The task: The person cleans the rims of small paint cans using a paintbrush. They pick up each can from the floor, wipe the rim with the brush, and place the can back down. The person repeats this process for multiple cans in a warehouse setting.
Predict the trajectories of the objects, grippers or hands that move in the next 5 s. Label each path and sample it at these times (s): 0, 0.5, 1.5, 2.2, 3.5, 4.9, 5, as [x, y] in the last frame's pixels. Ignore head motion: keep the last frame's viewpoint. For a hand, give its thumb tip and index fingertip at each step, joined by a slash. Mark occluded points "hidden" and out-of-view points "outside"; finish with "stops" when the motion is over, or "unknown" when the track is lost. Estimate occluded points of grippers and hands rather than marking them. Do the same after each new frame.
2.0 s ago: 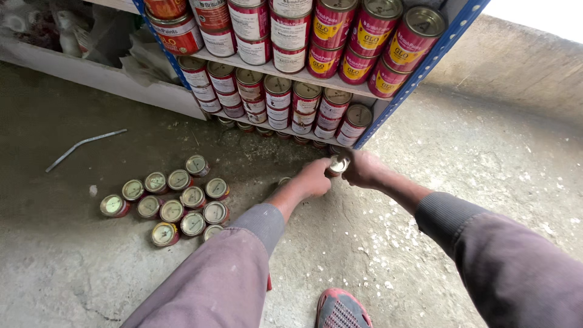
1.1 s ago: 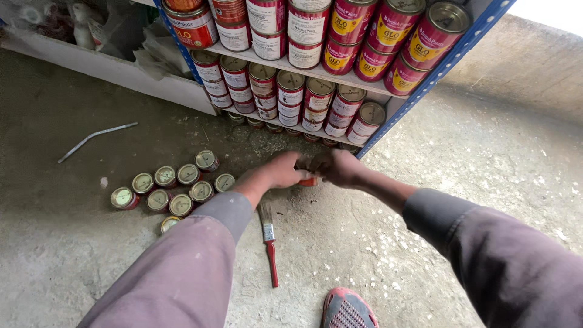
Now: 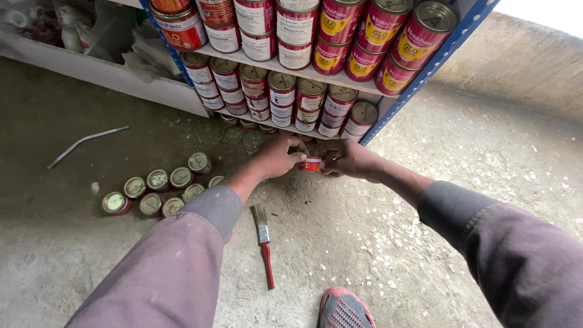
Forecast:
small red paint can: [311, 164] [340, 156] [345, 158] [345, 159] [346, 159] [336, 160] [336, 160]
left hand: [305, 155]/[308, 154] [325, 163]/[337, 153] [328, 172]/[342, 160] [328, 172]/[340, 161] [341, 169]/[341, 159] [222, 184]/[221, 184] [215, 175]/[216, 176]
right hand: [320, 166]/[316, 158] [349, 163]/[343, 159] [352, 169]/[347, 164] [352, 167]/[348, 164] [351, 168]/[348, 163] [229, 191]/[227, 184] [230, 184]/[227, 176]

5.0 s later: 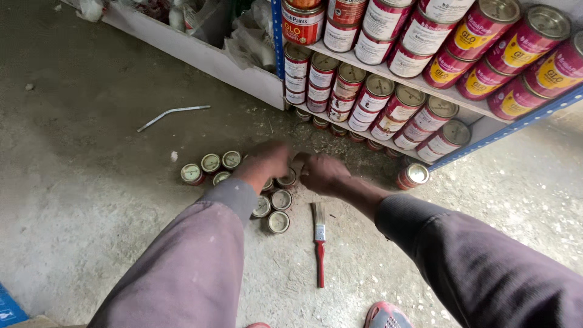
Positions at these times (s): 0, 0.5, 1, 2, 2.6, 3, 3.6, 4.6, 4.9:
red-handled paintbrush: [320, 244] [320, 244] [313, 206] hidden [353, 142] [352, 141] [354, 117] [362, 110] [363, 125]
small red paint can: [281, 200] [281, 200] [281, 200] hidden [329, 128] [313, 122] [286, 136] [293, 123] [292, 120]
left hand: [285, 166]/[284, 168] [293, 191]/[291, 195] [293, 175]/[293, 178] [292, 204]/[280, 192] [326, 136]/[325, 127] [320, 108]/[311, 120] [291, 119]/[289, 136] [293, 109]/[295, 123] [291, 107]/[295, 122]
right hand: [301, 178]/[298, 170] [320, 228]/[317, 215] [315, 198]/[317, 196] [317, 172]/[320, 177] [341, 123]/[337, 121] [330, 115]/[335, 144] [346, 101]/[333, 113] [356, 94]/[345, 112] [347, 113]/[335, 131]

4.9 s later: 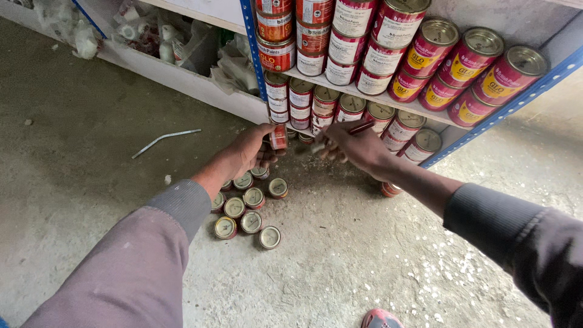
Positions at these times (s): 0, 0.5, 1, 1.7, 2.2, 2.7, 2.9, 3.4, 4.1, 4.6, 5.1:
small red paint can: [278, 138] [280, 140] [281, 138] [282, 135] [289, 142] [296, 153] [295, 153] [291, 151] [294, 164] [300, 143] [294, 146]
left hand: [275, 126]/[281, 140] [275, 124]/[280, 149] [275, 120]/[286, 150] [278, 122]/[284, 144] [295, 148]/[290, 141] [296, 162]/[296, 145] [297, 154]/[296, 148] [291, 141]/[293, 155] [285, 179]/[294, 151] [302, 153]/[300, 141] [301, 151]/[294, 137]
right hand: [324, 129]/[314, 146] [328, 132]/[319, 147] [326, 129]/[318, 142] [336, 132]/[337, 130] [324, 117]/[316, 129] [333, 114]/[325, 131] [335, 118]/[327, 134] [323, 128]/[318, 148] [337, 123]/[330, 137] [348, 129]/[336, 139] [334, 118]/[326, 135]

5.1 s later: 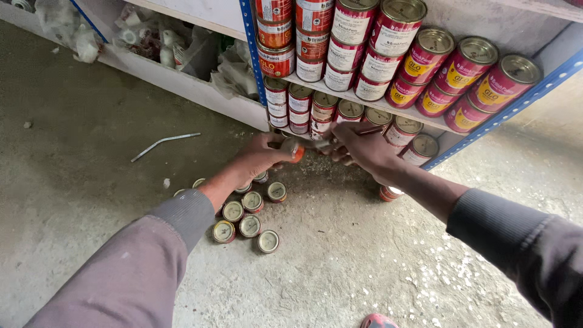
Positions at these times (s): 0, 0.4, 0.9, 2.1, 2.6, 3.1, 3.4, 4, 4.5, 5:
red-handled paintbrush: [333, 139] [339, 128] [335, 131] [332, 139] [334, 152] [328, 142] [334, 131] [336, 136] [342, 128] [338, 145]
left hand: [299, 155]/[292, 141] [295, 155]/[287, 135] [298, 156]/[290, 139] [303, 169]/[297, 146] [301, 170]/[298, 144] [304, 166]/[300, 142] [302, 170]/[297, 148] [306, 166]/[300, 140] [303, 166]/[296, 138] [302, 169]/[295, 147]
right hand: [331, 123]/[324, 139] [332, 112]/[326, 127] [331, 113]/[320, 127] [318, 123]/[325, 150] [323, 133]/[333, 154] [313, 131]/[316, 152] [323, 112]/[323, 139] [331, 115]/[325, 139] [340, 107]/[327, 133] [335, 119]/[326, 145]

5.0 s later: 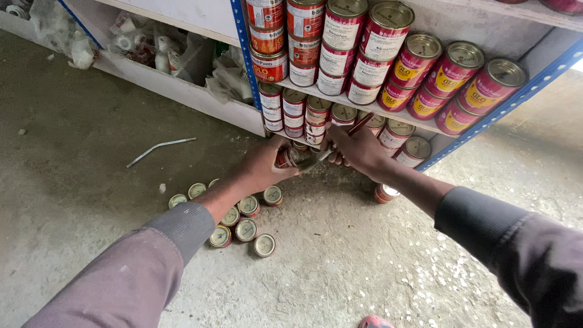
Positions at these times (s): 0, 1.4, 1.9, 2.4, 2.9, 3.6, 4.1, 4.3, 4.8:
red-handled paintbrush: [332, 148] [334, 142] [332, 131] [324, 130] [329, 140] [326, 187] [295, 227] [291, 204] [291, 204]
small red paint can: [287, 159] [291, 162] [289, 158] [290, 156] [288, 151] [290, 156] [301, 171] [300, 172] [310, 177]
left hand: [298, 172]/[290, 150] [301, 171]/[295, 140] [297, 166]/[292, 138] [299, 166]/[291, 137] [297, 163]/[291, 135] [289, 153]/[287, 150] [295, 168]/[297, 164] [295, 168]/[299, 165] [298, 169]/[307, 165]
right hand: [329, 122]/[321, 148] [324, 124]/[323, 149] [331, 109]/[319, 135] [315, 109]/[311, 133] [324, 113]/[319, 140] [314, 185]/[319, 194] [299, 214]/[301, 216] [308, 187]/[312, 179] [319, 177]/[317, 170]

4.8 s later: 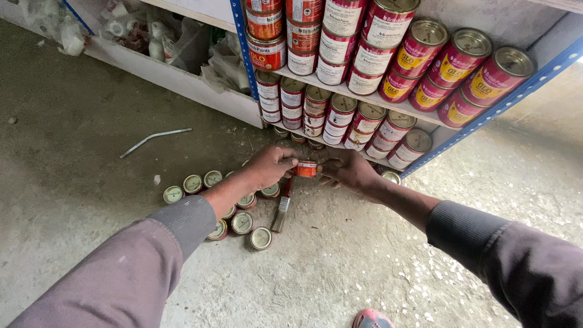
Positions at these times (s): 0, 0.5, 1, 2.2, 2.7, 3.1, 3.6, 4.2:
red-handled paintbrush: [285, 197] [285, 197] [285, 197] [285, 197] [285, 197] [285, 197] [285, 197] [292, 207]
small red paint can: [307, 169] [321, 173] [350, 180] [363, 176] [355, 179] [363, 177] stops
left hand: [296, 161]/[304, 157] [312, 165]/[317, 159] [345, 197]/[348, 185] [358, 201]/[359, 182] [353, 192]/[351, 180] [327, 162]/[321, 159] [272, 191]/[271, 182] [262, 193]/[265, 176]
right hand: [316, 169]/[314, 161] [329, 174]/[324, 167] [357, 186]/[356, 184] [365, 198]/[356, 183] [351, 182]/[348, 175] [317, 156]/[316, 154] [280, 186]/[278, 180] [296, 204]/[294, 202]

